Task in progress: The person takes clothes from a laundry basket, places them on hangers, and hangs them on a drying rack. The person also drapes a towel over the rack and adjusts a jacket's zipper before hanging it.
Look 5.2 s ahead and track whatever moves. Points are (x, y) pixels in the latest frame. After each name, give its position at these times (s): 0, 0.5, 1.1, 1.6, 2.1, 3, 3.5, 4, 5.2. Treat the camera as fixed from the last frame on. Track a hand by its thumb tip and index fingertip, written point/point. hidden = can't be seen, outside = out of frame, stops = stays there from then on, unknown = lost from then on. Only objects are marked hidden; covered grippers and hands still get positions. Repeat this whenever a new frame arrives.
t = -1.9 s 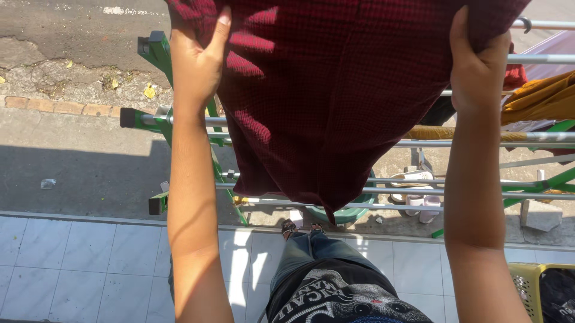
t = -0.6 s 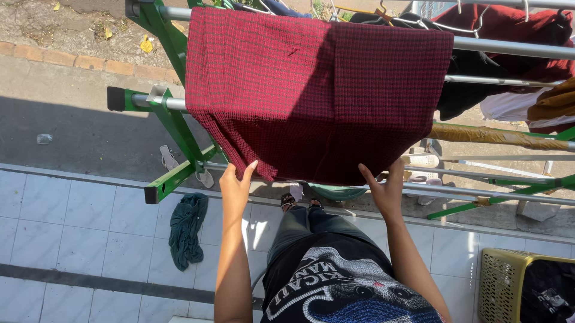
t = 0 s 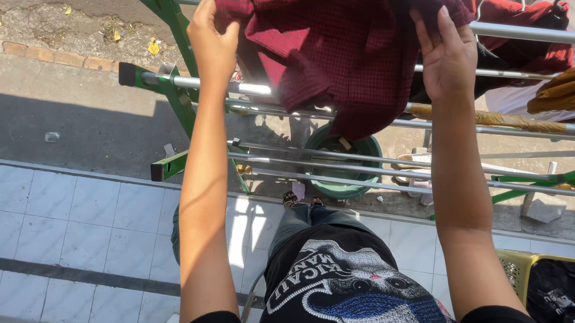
maroon checked cloth: (332, 54) (317, 59) (326, 68) (351, 61) (388, 62) (337, 53) (332, 55) (336, 26) hidden
left hand: (237, 21)/(232, 10) (251, 65)/(212, 58) (240, 43)/(235, 44) (259, 51)/(236, 37) (290, 64)/(267, 52) (232, 8)/(226, 13) outside/(230, 0) outside outside
right hand: (443, 15)/(436, 2) (384, 88)/(393, 83) (396, 77)/(391, 78) (445, 83)/(468, 73) (472, 73)/(475, 57) (425, 57)/(423, 53) (430, 60)/(423, 60) (437, 72)/(447, 62) outside

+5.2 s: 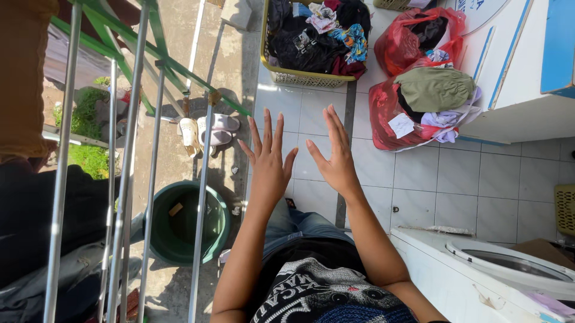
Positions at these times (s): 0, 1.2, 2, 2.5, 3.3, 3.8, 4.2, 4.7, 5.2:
black jacket with red and white stripes: hidden (266, 47) (266, 47) (280, 51) (268, 40) (257, 79) (291, 92) (261, 131) (232, 118)
black garment with pale print: (301, 45) (301, 45) (280, 48) (301, 69) (321, 69) stops
left hand: (295, 149)/(280, 117) (281, 116)/(270, 103) (270, 93)/(268, 89) (290, 90)/(287, 91) (243, 124)/(247, 117) (227, 98)/(226, 91) (311, 122)/(282, 90) (254, 105)/(244, 81) (173, 126)/(169, 120)
right hand: (308, 145)/(326, 111) (280, 96)/(273, 75) (318, 94)/(315, 84) (328, 102)/(317, 92) (314, 90)/(321, 57) (303, 90)/(296, 84) (312, 46)/(300, 30) (274, 89)/(263, 68) (254, 22)/(254, 11)

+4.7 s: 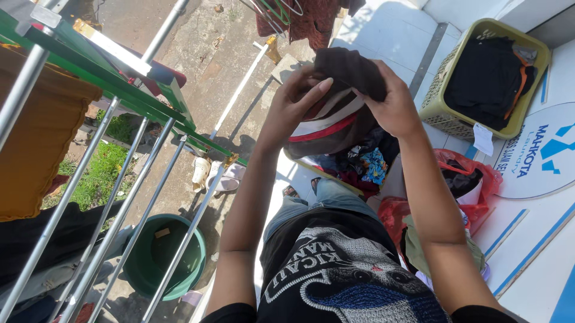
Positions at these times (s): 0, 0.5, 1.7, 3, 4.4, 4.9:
black jacket with red and white stripes: (331, 103) (304, 81) (320, 84) (254, 79) (255, 80) (265, 111)
green plastic hanger: (272, 11) (272, 11) (272, 11) (272, 11) outside (291, 84)
left hand: (326, 89)/(325, 67) (233, 74)/(234, 65) (240, 116)/(241, 88) (218, 105)/(215, 108) (226, 93)/(226, 91) (218, 85)/(220, 77)
right hand: (349, 90)/(351, 62) (366, 18)/(373, 7) (405, 17)/outside (304, 60)/(297, 47) (326, 29)/(321, 35) (344, 81)/(334, 79)

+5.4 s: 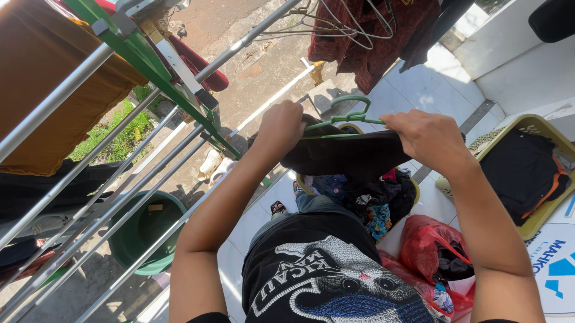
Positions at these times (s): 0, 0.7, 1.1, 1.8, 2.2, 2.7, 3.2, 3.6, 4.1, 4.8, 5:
black jacket with red and white stripes: (346, 153) (358, 142) (340, 141) (361, 118) (382, 140) (399, 177) (410, 194) (412, 199) (425, 195) (368, 185) (365, 168)
green plastic hanger: (346, 123) (353, 99) (344, 84) (376, 97) (407, 105) (454, 145) (475, 159) (463, 179) (452, 174) (378, 166) (381, 148)
left hand: (303, 124)/(295, 121) (297, 113)/(304, 96) (276, 90)/(283, 88) (311, 104)/(319, 96) (338, 109)/(355, 95) (363, 95)/(369, 92) (400, 117)/(401, 120) (407, 176)/(406, 145) (410, 169)/(404, 153) (346, 174)/(358, 153) (334, 175)/(339, 158)
right hand: (396, 127)/(383, 119) (397, 98)/(401, 99) (386, 145)/(402, 128) (415, 118)/(404, 112) (437, 133)/(448, 126) (492, 191)/(504, 175) (507, 213)/(507, 189) (482, 205)/(498, 203) (474, 198)/(489, 201) (386, 178)/(391, 177) (386, 164)/(391, 160)

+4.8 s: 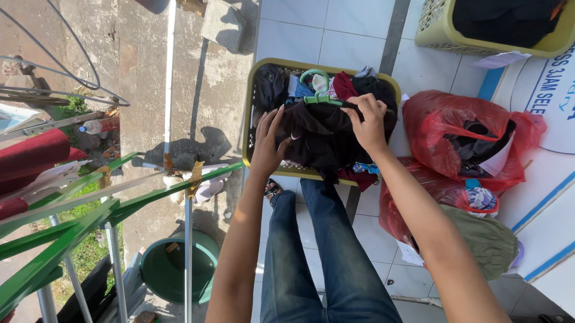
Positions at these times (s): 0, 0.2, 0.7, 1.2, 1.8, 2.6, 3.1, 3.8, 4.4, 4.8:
black jacket with red and white stripes: (325, 136) (313, 99) (318, 111) (319, 114) (322, 114) (327, 121) (324, 130) (323, 128) (318, 128) (312, 126)
green plastic hanger: (322, 100) (309, 60) stops
left hand: (290, 141)/(282, 107) (284, 133)/(274, 110) (305, 154)/(291, 146) (287, 151)/(289, 153) (295, 161)/(304, 162) (312, 184)/(317, 185) (316, 185)/(321, 188) (318, 186)/(320, 184) (317, 204)/(315, 201) (316, 204)/(314, 199)
right hand: (343, 107)/(349, 101) (335, 72)/(338, 62) (330, 164)/(339, 158) (332, 156)/(334, 157) (329, 182)/(330, 178) (341, 185)/(341, 183) (335, 188)/(331, 188) (328, 191)/(328, 194) (333, 133)/(336, 128) (328, 135)/(331, 136)

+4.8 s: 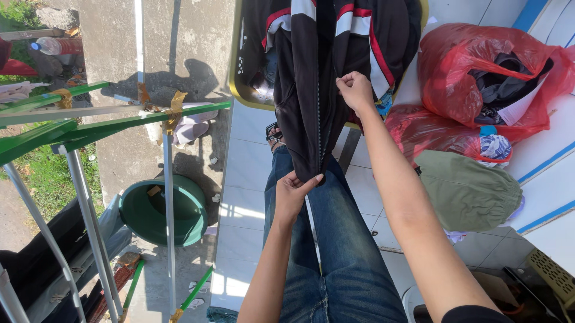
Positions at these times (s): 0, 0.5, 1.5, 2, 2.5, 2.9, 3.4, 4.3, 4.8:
black jacket with red and white stripes: (319, 67) (324, 66) (319, 35) (324, 41) (319, 38) (322, 34) (322, 32) (324, 35) (326, 37)
left hand: (320, 177)/(317, 168) (320, 182)/(318, 172) (355, 77)/(351, 73) (313, 23)/(316, 23) (357, 117)/(353, 111) (356, 105)/(352, 101) (362, 112)/(368, 105) (364, 99)/(361, 96) (364, 110)/(369, 102)
right hand: (338, 80)/(340, 82) (355, 79)/(354, 79) (358, 98)/(362, 92) (362, 113)/(366, 107) (359, 128)/(360, 122) (358, 120)/(364, 111) (369, 115)/(376, 107) (372, 125)/(374, 115) (379, 117)/(377, 113)

